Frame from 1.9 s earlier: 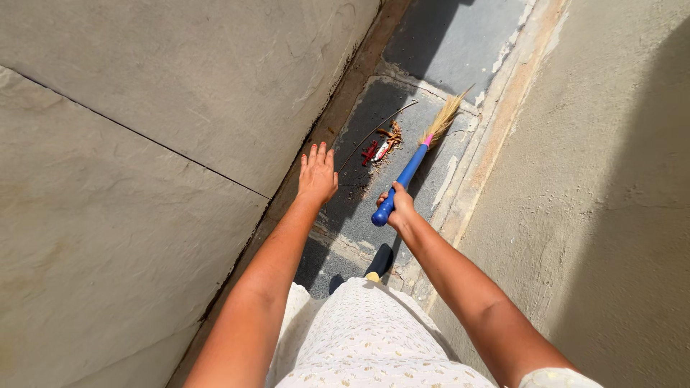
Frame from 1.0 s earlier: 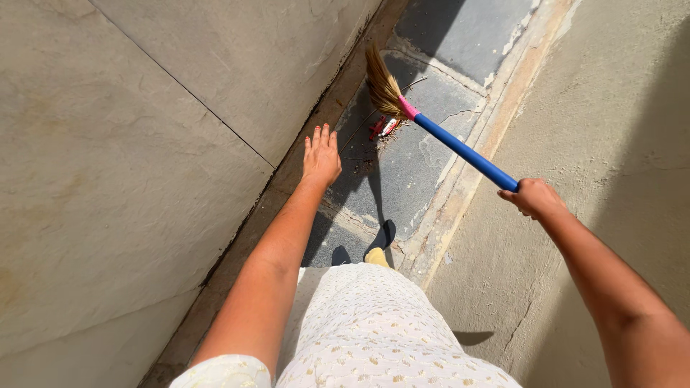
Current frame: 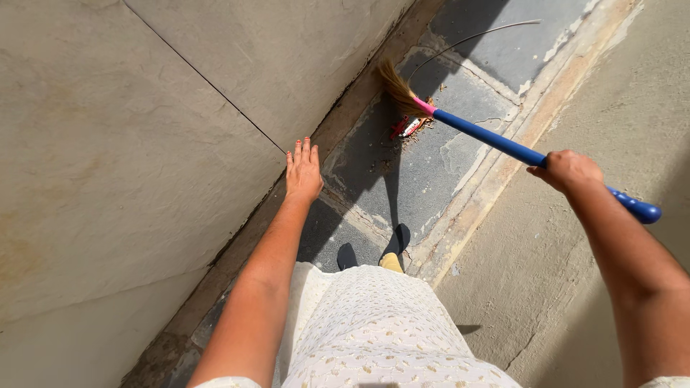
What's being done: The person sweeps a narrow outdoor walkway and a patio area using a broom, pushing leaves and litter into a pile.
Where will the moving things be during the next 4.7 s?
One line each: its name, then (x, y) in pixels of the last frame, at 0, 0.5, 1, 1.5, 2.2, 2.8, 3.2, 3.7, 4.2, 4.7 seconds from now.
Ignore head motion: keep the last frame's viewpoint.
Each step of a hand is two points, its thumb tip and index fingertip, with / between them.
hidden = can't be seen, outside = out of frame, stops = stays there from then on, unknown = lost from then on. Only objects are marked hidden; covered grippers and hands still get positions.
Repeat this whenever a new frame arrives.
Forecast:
grass broom with blue handle: (480, 133) (490, 196) (545, 120) (517, 154) (591, 100) (503, 146) (511, 98) (446, 69) (483, 35) (526, 76)
long thin twig: (469, 38) (509, 8) stops
red plastic clip: (399, 128) (399, 128) (440, 46) hidden hidden hidden hidden outside stops
small red and white packet: (412, 127) (412, 127) (461, 82) (531, 19) stops
bunch of dry leaves and crumbs: (426, 121) (426, 121) (455, 60) (505, 52) (517, 31) (539, 4) stops
left hand: (311, 171)/(313, 144) (339, 157)/(344, 131) (336, 158)/(343, 133) (348, 150)/(354, 125) (344, 149)/(346, 124) (372, 124)/(378, 101) (366, 129)/(370, 103) (399, 70)/(409, 45) (406, 23)/outside (423, 19)/outside
right hand: (527, 172)/(554, 177) (556, 202)/(578, 197) (587, 161)/(614, 162) (598, 176)/(628, 170) (617, 143)/(639, 146) (565, 160)/(588, 156) (545, 126)/(565, 127) (465, 127)/(472, 126) (497, 91)/(504, 91) (602, 118)/(605, 108)

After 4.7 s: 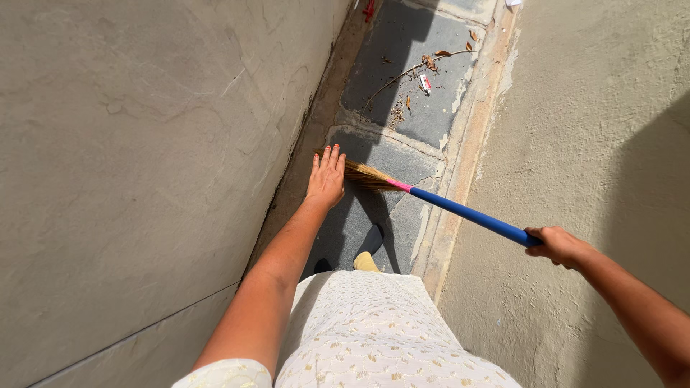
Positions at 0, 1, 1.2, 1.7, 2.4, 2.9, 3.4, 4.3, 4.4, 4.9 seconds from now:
grass broom with blue handle: (447, 205) (434, 160) (455, 122) (430, 83) (411, 48) (371, 36) outside outside outside outside
long thin twig: (410, 70) (410, 70) (410, 70) (410, 70) (410, 70) (410, 70) (410, 70) outside outside outside
red plastic clip: (369, 10) (369, 10) (369, 10) (369, 10) (369, 10) (369, 10) (369, 10) outside outside outside
left hand: (334, 180)/(342, 153) (365, 148)/(373, 119) (355, 151)/(359, 120) (359, 120)/(364, 94) (332, 77)/(344, 49) (333, 53)/(338, 31) (347, 28)/(352, 7) (364, 6)/outside (363, 18)/outside outside
right hand: (527, 254)/(526, 235) (494, 206)/(495, 193) (500, 172)/(504, 162) (448, 141)/(451, 140) (412, 95)/(418, 97) (386, 88)/(393, 74) (427, 38)/(437, 30) (435, 1)/outside outside (451, 35)/(460, 25)

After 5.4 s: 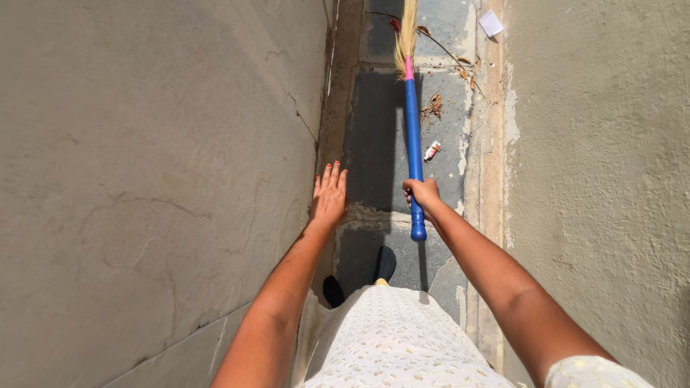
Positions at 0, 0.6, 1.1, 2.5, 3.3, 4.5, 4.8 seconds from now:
grass broom with blue handle: (412, 113) (398, 176) (376, 188) (434, 171) (457, 109) (493, 116) (489, 91)
left hand: (338, 194)/(343, 168) (314, 207)/(314, 185) (303, 216)/(302, 192) (315, 214)/(320, 191) (367, 171)/(374, 148) (399, 161)/(403, 141) (396, 160)/(400, 139)
right hand: (404, 184)/(413, 179) (344, 179)/(342, 187) (339, 170)/(339, 172) (399, 206)/(400, 208) (432, 152)/(432, 154) (459, 144)/(458, 145) (471, 153)/(473, 154)

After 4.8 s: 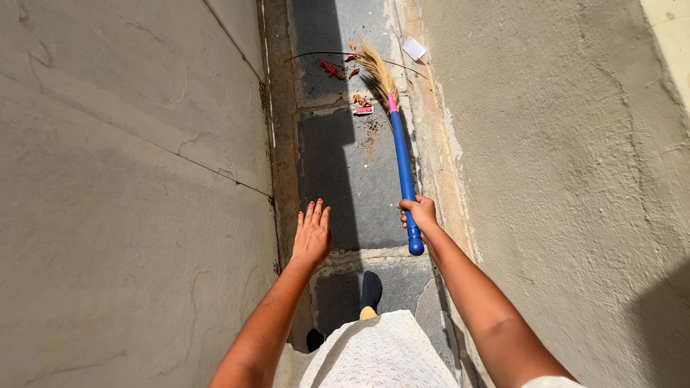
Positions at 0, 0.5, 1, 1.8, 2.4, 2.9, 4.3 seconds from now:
grass broom with blue handle: (400, 142) (416, 140) (413, 161) (358, 166) (333, 246) (283, 201) (352, 186)
left hand: (325, 229)/(325, 206) (321, 237)/(319, 213) (328, 231)/(328, 210) (295, 250)/(293, 227) (277, 277)/(270, 253) (257, 292)/(249, 269) (276, 271)/(271, 249)
right hand: (398, 205)/(401, 205) (398, 174)/(400, 177) (398, 209)/(401, 212) (346, 201)/(348, 202) (288, 245)/(287, 253) (258, 207)/(262, 208) (347, 230)/(351, 231)

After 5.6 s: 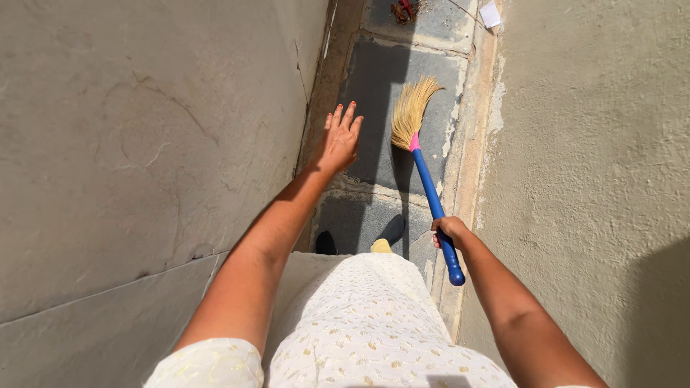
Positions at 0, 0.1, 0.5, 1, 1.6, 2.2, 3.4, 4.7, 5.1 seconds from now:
grass broom with blue handle: (424, 175) (431, 181) (498, 152) (525, 120) (472, 44) outside outside outside outside
long thin twig: (460, 8) (460, 8) (460, 8) (460, 8) (460, 8) (460, 8) (460, 8) outside outside
red plastic clip: (406, 8) (406, 8) (406, 8) (406, 8) (406, 8) (406, 8) (406, 8) outside outside
bunch of dry leaves and crumbs: (401, 14) (401, 14) (401, 14) (401, 14) (401, 14) (401, 14) (401, 14) outside outside
left hand: (349, 140)/(357, 117) (352, 132)/(362, 109) (388, 109)/(394, 85) (413, 96)/(416, 68) (424, 39)/(422, 9) outside outside outside outside
right hand: (431, 225)/(432, 229) (444, 236)/(446, 239) (548, 203)/(566, 203) (571, 125)/(579, 119) (490, 92)/(490, 96) outside outside outside (482, 7)/(472, 0)

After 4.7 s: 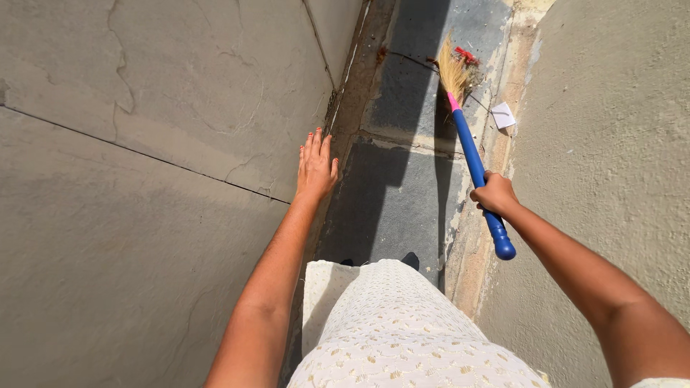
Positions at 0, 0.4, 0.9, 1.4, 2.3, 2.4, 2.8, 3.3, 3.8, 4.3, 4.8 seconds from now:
grass broom with blue handle: (466, 140) (392, 153) (429, 94) (365, 76) (400, 57) (400, 72) (386, 116) (417, 60) (429, 125) (431, 81) (434, 74)
long thin twig: (438, 71) (447, 68) (432, 43) (446, 10) outside outside stops
red plastic clip: (467, 56) (507, 14) stops
small red and white packet: (451, 64) (451, 64) (451, 64) (451, 64) (435, 11) stops
white square of paper: (502, 115) (502, 115) (502, 115) (502, 115) (502, 115) (502, 115) (502, 115) (502, 115) (502, 115) outside outside
bunch of dry leaves and crumbs: (469, 78) (462, 70) (462, 70) (462, 70) (460, 22) outside stops
left hand: (334, 159)/(326, 133) (342, 154)/(335, 128) (323, 109)/(318, 82) (328, 87)/(326, 59) (333, 97)/(331, 70) (332, 98)/(330, 72) (314, 105)/(309, 83) (315, 101)/(314, 79) (336, 91)/(336, 68) (341, 91)/(342, 66) (346, 78)/(346, 52)
right hand: (473, 194)/(479, 183) (419, 200)/(418, 181) (434, 135)/(441, 130) (379, 122)/(388, 105) (369, 84)/(371, 88) (359, 86)/(358, 94) (349, 84)/(349, 87) (394, 76)/(396, 79) (389, 121)/(391, 122) (396, 112)/(400, 114) (416, 36)/(413, 40)

